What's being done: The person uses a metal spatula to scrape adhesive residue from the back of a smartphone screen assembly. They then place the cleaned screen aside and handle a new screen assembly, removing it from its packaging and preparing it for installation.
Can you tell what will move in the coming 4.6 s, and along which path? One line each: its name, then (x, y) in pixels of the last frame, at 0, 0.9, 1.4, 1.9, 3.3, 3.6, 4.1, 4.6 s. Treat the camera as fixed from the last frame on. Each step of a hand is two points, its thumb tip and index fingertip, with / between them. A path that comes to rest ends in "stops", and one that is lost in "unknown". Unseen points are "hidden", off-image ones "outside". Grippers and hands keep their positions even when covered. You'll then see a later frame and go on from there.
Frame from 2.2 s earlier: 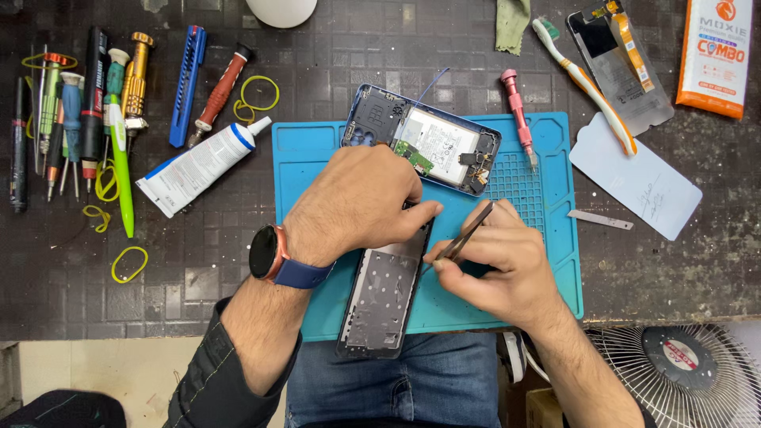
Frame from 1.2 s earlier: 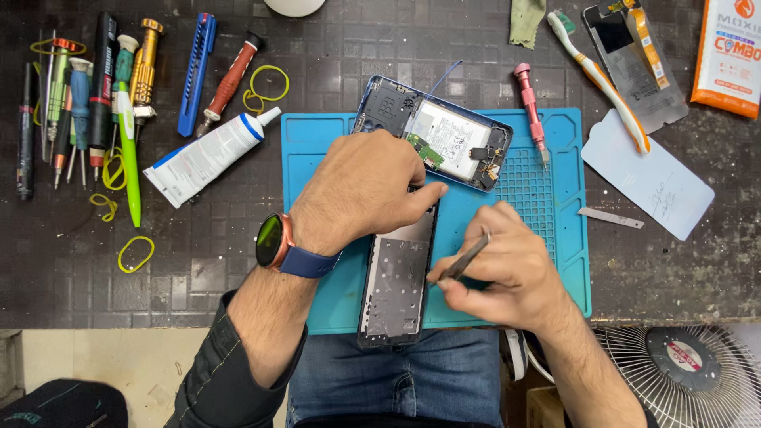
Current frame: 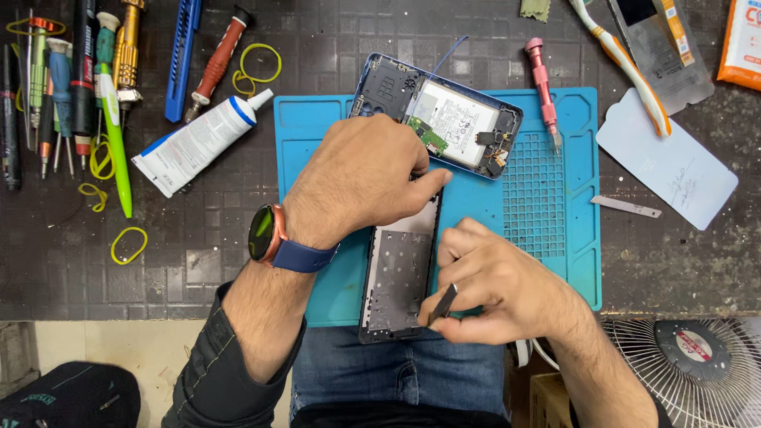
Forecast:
black phone screen frame: (402, 253) (401, 258) (416, 210) (403, 206) (391, 217) (392, 214) stops
metal tweezers (scraping tool): (441, 307) (433, 303) (554, 232) (585, 188) (556, 253) (550, 257) (546, 253) (555, 276)
left hand: (441, 178)/(407, 184) (441, 183)/(409, 189) (442, 134)/(421, 149) (421, 141)/(399, 129) (411, 206)/(387, 164) (409, 202)/(384, 167) (409, 202)/(382, 175) (415, 200)/(389, 148)
right hand: (432, 330)/(424, 320) (433, 330)/(421, 324) (485, 257)/(483, 249) (518, 205)/(529, 196) (507, 251)/(506, 247) (500, 258)/(497, 255) (494, 259)/(492, 256) (501, 256)/(507, 254)

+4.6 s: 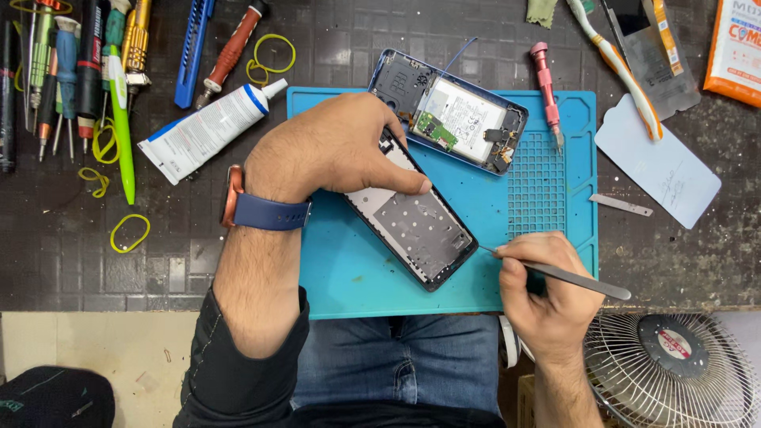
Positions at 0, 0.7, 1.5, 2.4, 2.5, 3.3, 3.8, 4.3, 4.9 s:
metal tweezers (scraping tool): (555, 272) (553, 279) (546, 287) (546, 286) (549, 284) (545, 268) (543, 263) (545, 252) (542, 242)
left hand: (423, 196)/(396, 146) (423, 198)/(396, 150) (423, 200)/(394, 149) (422, 200)/(392, 160) (423, 201)/(393, 150) (417, 202)/(390, 155) (422, 202)/(390, 153) (422, 204)/(393, 152) (421, 203)/(390, 167)

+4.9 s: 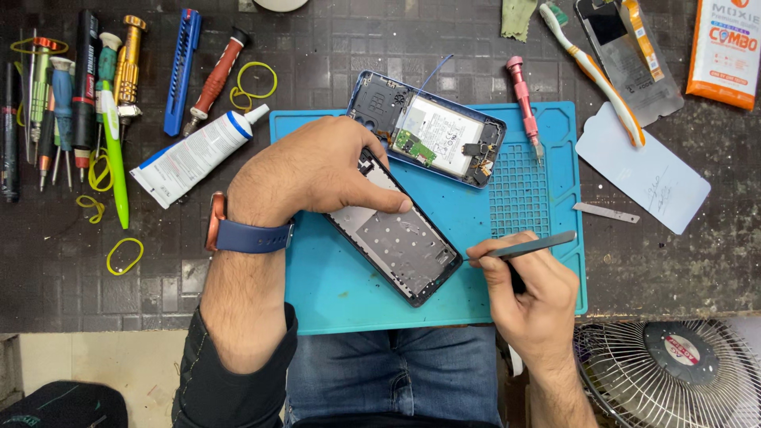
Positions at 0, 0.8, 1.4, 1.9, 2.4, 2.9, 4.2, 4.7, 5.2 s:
black phone screen frame: (385, 227) (387, 224) (387, 227) (385, 247) (386, 258) (434, 274) (402, 257) (449, 229) (445, 301)
metal tweezers (scraping tool): (522, 248) (517, 249) (566, 234) (475, 302) (500, 351) (591, 367) (522, 332) (582, 291) (533, 232)
left hand: (400, 214)/(373, 179) (402, 215)/(374, 172) (400, 213)/(375, 174) (403, 229)/(391, 207) (409, 236)/(389, 217) (446, 249)/(423, 232) (421, 240)/(400, 221) (445, 201)/(434, 192) (460, 285)/(452, 278)
right hand: (483, 251)/(479, 250) (477, 256)/(472, 257) (519, 245)/(505, 247) (471, 292)/(463, 274) (459, 327)/(460, 310) (532, 339)/(526, 353) (491, 296)/(499, 275) (554, 279)/(564, 264) (516, 248)/(510, 238)

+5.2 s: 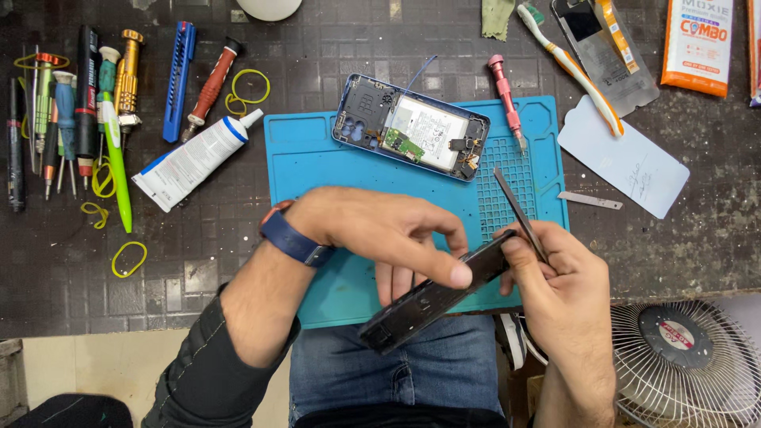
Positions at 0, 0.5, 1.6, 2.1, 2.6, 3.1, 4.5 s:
black phone screen frame: (440, 292) (431, 305) (431, 308) (430, 306) (433, 300) (400, 250) (397, 254)
metal tweezers (scraping tool): (523, 222) (488, 215) (451, 222) (461, 212) (542, 206) (604, 198) (541, 256)
left hand: (453, 275)/(447, 270) (435, 298)/(430, 302) (433, 301)/(420, 301) (431, 296)/(421, 302) (435, 290)/(439, 290) (436, 224)/(394, 234) (432, 227)/(392, 236)
right hand: (507, 239)/(502, 230) (476, 233)/(486, 216) (468, 237)/(480, 225) (477, 231)/(489, 219) (550, 233)/(533, 240) (576, 216)/(559, 208) (491, 232)/(495, 226)

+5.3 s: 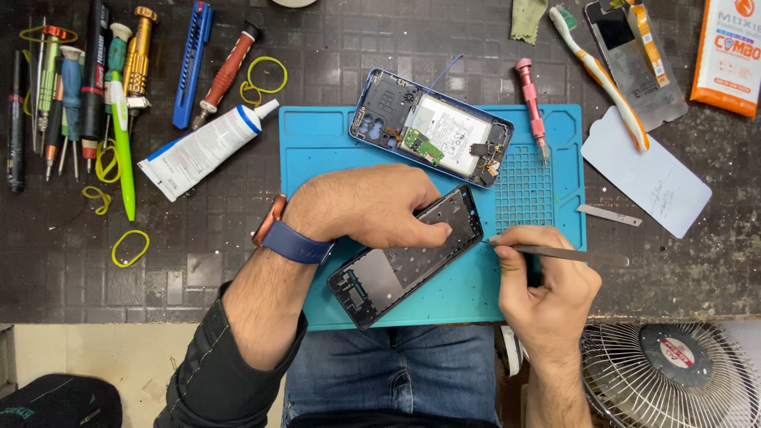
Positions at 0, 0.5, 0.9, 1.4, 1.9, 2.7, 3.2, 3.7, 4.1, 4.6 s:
black phone screen frame: (407, 257) (406, 255) (406, 255) (405, 235) (396, 249) (399, 248) (400, 247) (398, 251) (400, 249) (396, 244)
metal tweezers (scraping tool): (556, 253) (549, 265) (555, 258) (588, 262) (579, 253) (566, 251) (562, 252) (562, 253) (545, 261) (488, 286)
right hand: (502, 240)/(507, 239) (501, 238)/(505, 233) (495, 242)/(501, 238) (531, 243)/(533, 235) (527, 248)/(527, 232) (519, 244)/(522, 235) (513, 246)/(517, 239) (514, 243)/(515, 241) (496, 247)/(499, 241) (441, 278)/(442, 273)

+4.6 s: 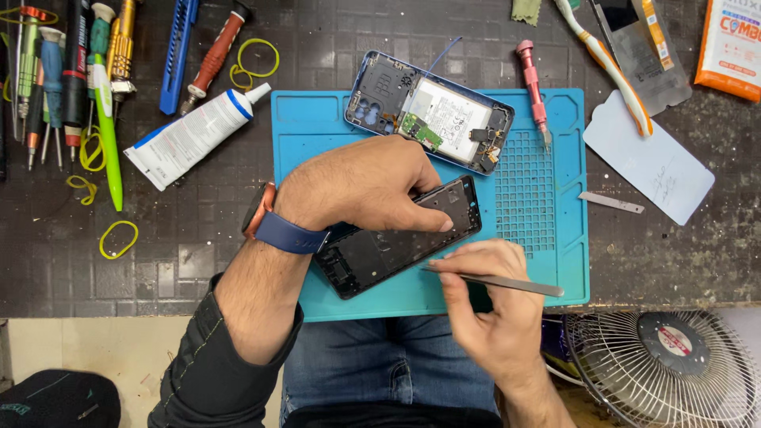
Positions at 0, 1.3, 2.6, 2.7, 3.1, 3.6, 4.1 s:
metal tweezers (scraping tool): (492, 281) (418, 313) (513, 289) (537, 274) (537, 281) (535, 277) (530, 278)
left hand: (443, 228)/(417, 220) (441, 229)/(400, 221) (444, 230)/(409, 223) stops
right hand: (444, 272)/(445, 267) (371, 305)/(373, 296) (457, 271)/(460, 262) (479, 254)/(481, 248) (479, 261)/(487, 252) (471, 260)/(477, 255) (469, 259)/(473, 252)

